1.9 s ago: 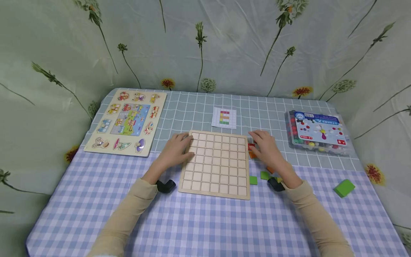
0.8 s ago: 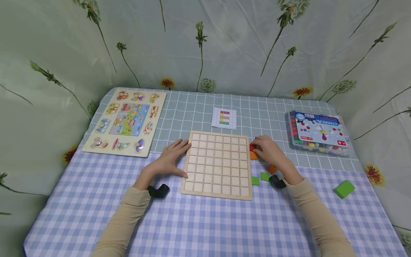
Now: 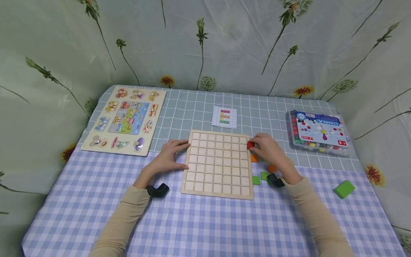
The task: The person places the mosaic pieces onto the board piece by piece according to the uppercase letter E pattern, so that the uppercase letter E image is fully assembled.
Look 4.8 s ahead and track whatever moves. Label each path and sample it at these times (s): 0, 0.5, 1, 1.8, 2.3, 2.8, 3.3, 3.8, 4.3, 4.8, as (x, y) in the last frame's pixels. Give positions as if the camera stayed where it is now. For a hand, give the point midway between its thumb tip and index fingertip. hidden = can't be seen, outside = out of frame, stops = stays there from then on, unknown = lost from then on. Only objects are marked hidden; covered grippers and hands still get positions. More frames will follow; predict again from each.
red square tile: (250, 145) (236, 143) (222, 143) (215, 143) stops
right hand: (248, 146) (233, 145) (219, 144) (211, 145) (211, 145) (220, 142) (240, 141) (254, 139) (258, 139) (258, 140)

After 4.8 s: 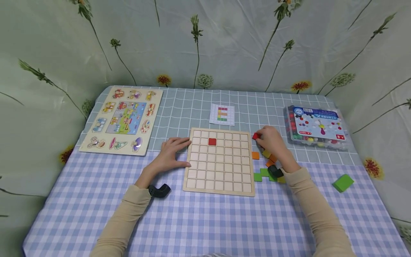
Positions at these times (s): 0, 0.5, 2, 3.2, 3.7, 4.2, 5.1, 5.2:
red square tile: (256, 136) (250, 136) (222, 142) stops
red square tile: (264, 145) (264, 145) (264, 145) (264, 145) (264, 144) (264, 144) (258, 142) (256, 142)
right hand: (256, 137) (249, 137) (222, 144) (235, 140) (253, 142) (261, 144) (257, 143) (254, 142)

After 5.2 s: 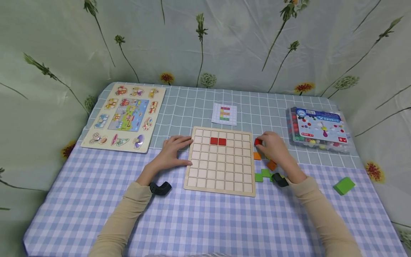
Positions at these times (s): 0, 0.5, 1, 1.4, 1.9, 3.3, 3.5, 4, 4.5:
red square tile: (258, 142) (242, 140) (232, 141) stops
yellow square tile: (269, 154) (269, 154) (269, 154) (269, 154) (269, 154) (268, 153) (268, 154) (260, 150) (242, 147)
right hand: (256, 143) (240, 141) (230, 143) (228, 143) (233, 143) (266, 154) (266, 156) (258, 150) (239, 149)

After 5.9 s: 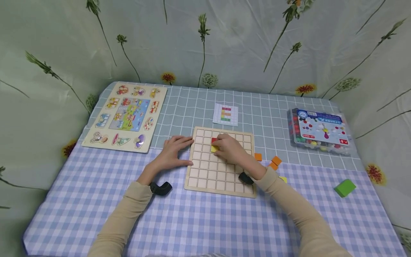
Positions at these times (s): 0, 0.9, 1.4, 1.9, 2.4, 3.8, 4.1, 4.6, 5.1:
orange square tile: (258, 156) (258, 156) (258, 155) (258, 157) (256, 154) (216, 156) stops
right hand: (211, 150) (238, 151) (253, 155) (256, 158) (254, 156) (213, 158) (211, 158) (212, 157) (234, 157)

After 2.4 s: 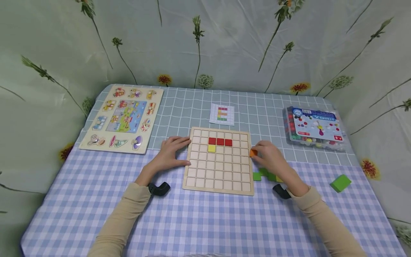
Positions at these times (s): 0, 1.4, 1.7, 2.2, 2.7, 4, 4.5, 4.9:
orange square tile: (253, 153) (213, 155) stops
orange square tile: (273, 158) (273, 158) (273, 158) (273, 158) (273, 158) (272, 158) (272, 157) (262, 153)
right hand: (250, 154) (210, 157) (208, 157) (209, 156) (231, 156) (270, 157) (271, 159) (262, 154)

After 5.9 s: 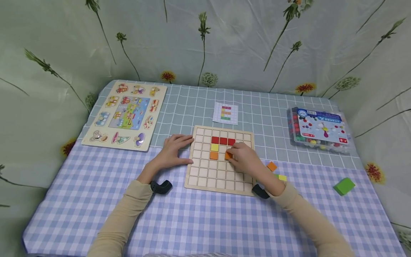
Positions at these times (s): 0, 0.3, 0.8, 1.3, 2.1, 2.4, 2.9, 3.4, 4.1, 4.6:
orange square tile: (272, 166) (272, 166) (272, 166) (272, 166) (272, 165) (272, 165) (272, 166) (271, 166) (261, 160) (239, 159)
right hand: (226, 157) (222, 157) (220, 158) (234, 157) (265, 163) (268, 164) (271, 167) (271, 167) (259, 162) (238, 160)

